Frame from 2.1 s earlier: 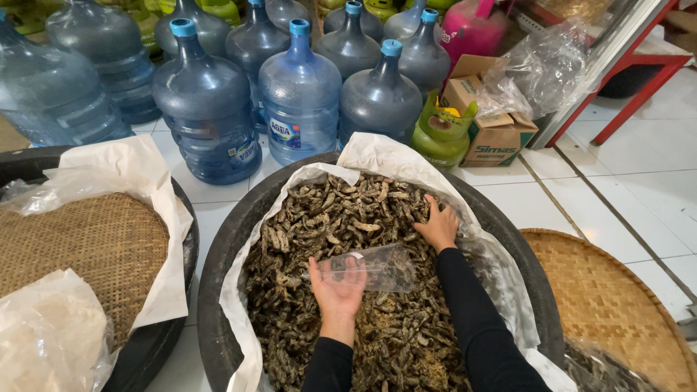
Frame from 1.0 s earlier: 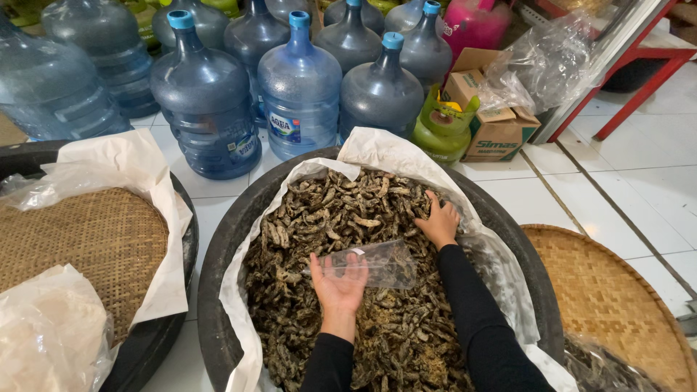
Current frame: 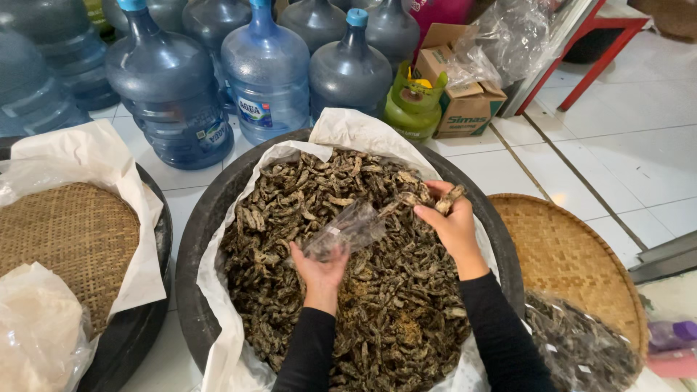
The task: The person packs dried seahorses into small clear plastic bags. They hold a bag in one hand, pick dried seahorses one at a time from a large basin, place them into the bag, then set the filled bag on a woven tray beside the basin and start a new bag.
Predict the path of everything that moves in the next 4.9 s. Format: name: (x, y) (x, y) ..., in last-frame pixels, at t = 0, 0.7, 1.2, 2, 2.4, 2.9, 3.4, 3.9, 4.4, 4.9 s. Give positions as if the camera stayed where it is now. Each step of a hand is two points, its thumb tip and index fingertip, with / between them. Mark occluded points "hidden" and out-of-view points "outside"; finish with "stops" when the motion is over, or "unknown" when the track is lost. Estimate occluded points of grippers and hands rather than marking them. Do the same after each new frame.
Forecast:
small clear plastic bag: (344, 231) (347, 233) (373, 253) (354, 240) (349, 238) (354, 238) (324, 233) (313, 241) (315, 238) (317, 231)
small bunch of dried seahorses: (432, 198) (397, 216) (392, 222) (379, 227) (376, 234) (370, 228) (340, 228) (322, 243) (312, 237) (296, 233)
left hand: (290, 242)/(315, 247) (298, 245)/(327, 247) (324, 250)/(359, 246) (304, 254)/(334, 241) (297, 252)/(329, 238) (305, 248)/(339, 237) (262, 235)/(287, 231) (275, 222)/(294, 232) (281, 226)/(301, 216) (269, 231)/(283, 213)
right hand: (417, 209)/(423, 185) (394, 229)/(390, 206) (379, 235)/(390, 216) (389, 232)/(396, 223) (392, 245)/(394, 229) (391, 233)/(394, 228) (365, 232)/(368, 226) (357, 244)/(360, 247) (344, 256)/(337, 256) (348, 250)/(344, 242)

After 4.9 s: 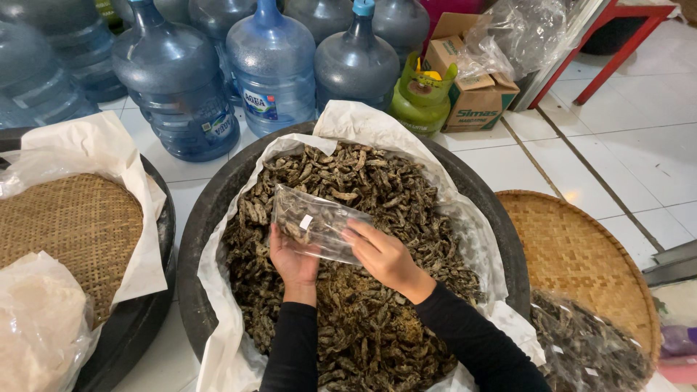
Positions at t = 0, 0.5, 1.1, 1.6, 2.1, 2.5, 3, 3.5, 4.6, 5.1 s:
left hand: (272, 225)/(287, 207) (295, 220)/(308, 211) (300, 223)/(310, 218) (281, 229)/(292, 217) (286, 233)/(296, 223) (286, 236)/(296, 226) (287, 235)/(297, 225) (287, 234)/(297, 225) (288, 234)/(298, 226) (294, 234)/(303, 224)
right hand: (350, 246)/(346, 237) (354, 241)/(348, 230) (353, 249)/(326, 240) (405, 223)/(409, 201) (426, 264)/(420, 242) (432, 263)/(422, 248) (424, 258)/(423, 246) (417, 256)/(423, 246) (423, 252)/(420, 238) (424, 217)/(426, 213)

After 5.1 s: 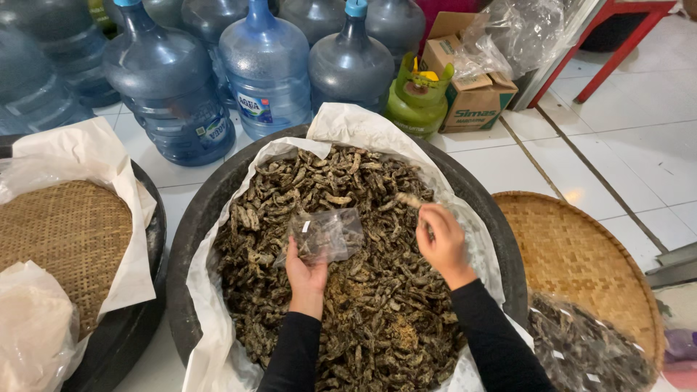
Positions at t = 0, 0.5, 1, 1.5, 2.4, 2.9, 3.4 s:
small clear plastic bag: (327, 235) (346, 239) (343, 238) (328, 235) (336, 233) (349, 232) (336, 232)
dried seahorse: (411, 200) (366, 239) hidden hidden hidden hidden hidden
dried seahorse: hidden hidden hidden hidden (413, 215) (364, 233) hidden
left hand: (290, 238)/(299, 228) (318, 237)/(331, 229) (306, 242)/(322, 227) (295, 244)/(309, 227) (298, 244)/(314, 228) (319, 237)/(334, 225) (306, 237)/(320, 221)
right hand: (420, 221)/(422, 216) (380, 252)/(374, 244) (378, 262)/(359, 262) (397, 213)/(429, 187) (419, 226)/(409, 206) (370, 231)/(367, 222) (365, 248)/(353, 236)

